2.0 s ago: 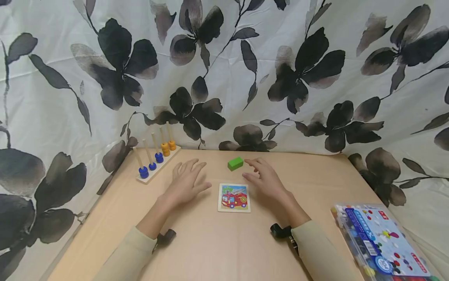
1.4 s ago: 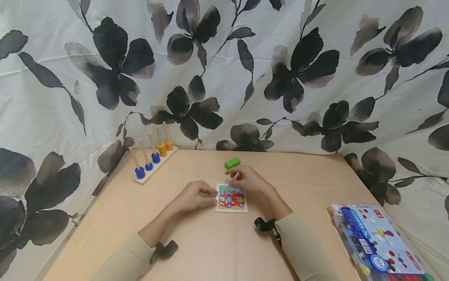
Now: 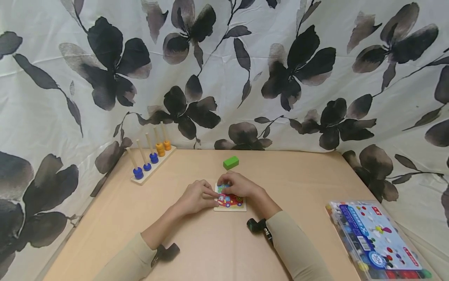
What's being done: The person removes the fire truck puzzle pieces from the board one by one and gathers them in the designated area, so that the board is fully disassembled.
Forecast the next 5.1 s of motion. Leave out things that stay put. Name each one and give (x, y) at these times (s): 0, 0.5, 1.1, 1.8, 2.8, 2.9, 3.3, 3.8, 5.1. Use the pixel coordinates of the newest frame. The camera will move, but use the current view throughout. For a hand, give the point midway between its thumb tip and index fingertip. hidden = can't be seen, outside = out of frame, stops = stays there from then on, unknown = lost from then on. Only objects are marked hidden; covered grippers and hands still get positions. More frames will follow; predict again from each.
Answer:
green and light blue corner puzzle piece: (221, 189) (221, 188) (221, 188) (221, 187) (224, 186) (225, 185) (235, 183) (243, 180) (253, 184)
right hand: (218, 190) (218, 190) (218, 191) (218, 188) (223, 184) (224, 183) (234, 180) (243, 177) (252, 181)

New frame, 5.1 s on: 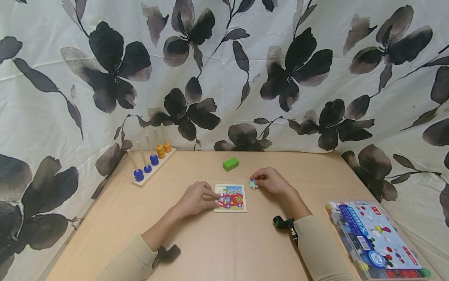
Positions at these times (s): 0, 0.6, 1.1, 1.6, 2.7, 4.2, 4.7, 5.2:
right hand: (252, 181) (252, 183) (252, 183) (251, 183) (239, 178) (224, 191) stops

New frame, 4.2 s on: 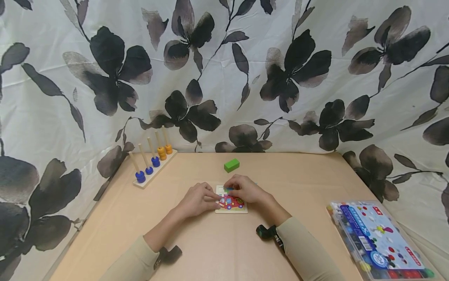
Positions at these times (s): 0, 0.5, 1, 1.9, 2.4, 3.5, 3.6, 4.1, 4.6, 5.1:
blue and green edge puzzle piece: (229, 190) (230, 191) (230, 191) (229, 189) (229, 189) (230, 191) (231, 191) (232, 189) (240, 184) (247, 181)
right hand: (225, 192) (224, 193) (224, 193) (224, 193) (224, 193) (228, 190) (228, 189) (230, 187) (240, 180) (246, 178)

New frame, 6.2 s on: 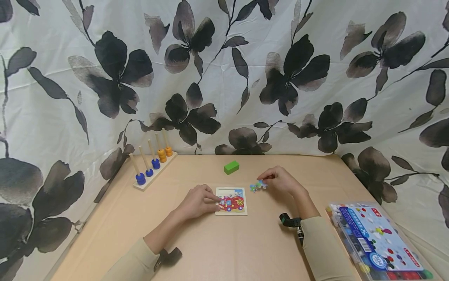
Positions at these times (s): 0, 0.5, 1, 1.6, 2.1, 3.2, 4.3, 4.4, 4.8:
right hand: (260, 181) (262, 185) (263, 185) (262, 185) (263, 186) (260, 179) (241, 185) (240, 186) (237, 189)

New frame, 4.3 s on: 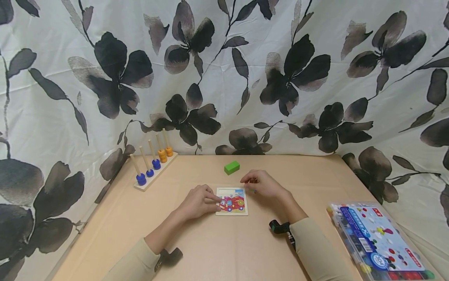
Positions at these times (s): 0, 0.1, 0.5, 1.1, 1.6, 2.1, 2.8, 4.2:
right hand: (242, 185) (240, 186) (237, 189) (234, 195) (235, 197) (234, 197) (235, 197) (236, 191)

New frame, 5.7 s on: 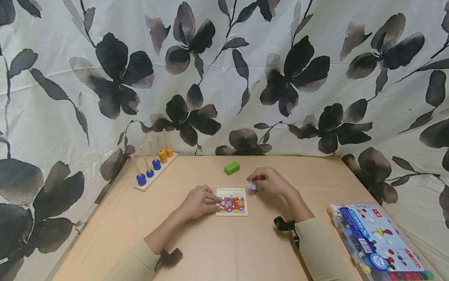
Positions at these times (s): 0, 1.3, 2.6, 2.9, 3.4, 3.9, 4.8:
blue and red corner puzzle piece: (252, 186) (268, 184) (279, 189) stops
right hand: (249, 182) (267, 179) (277, 186) stops

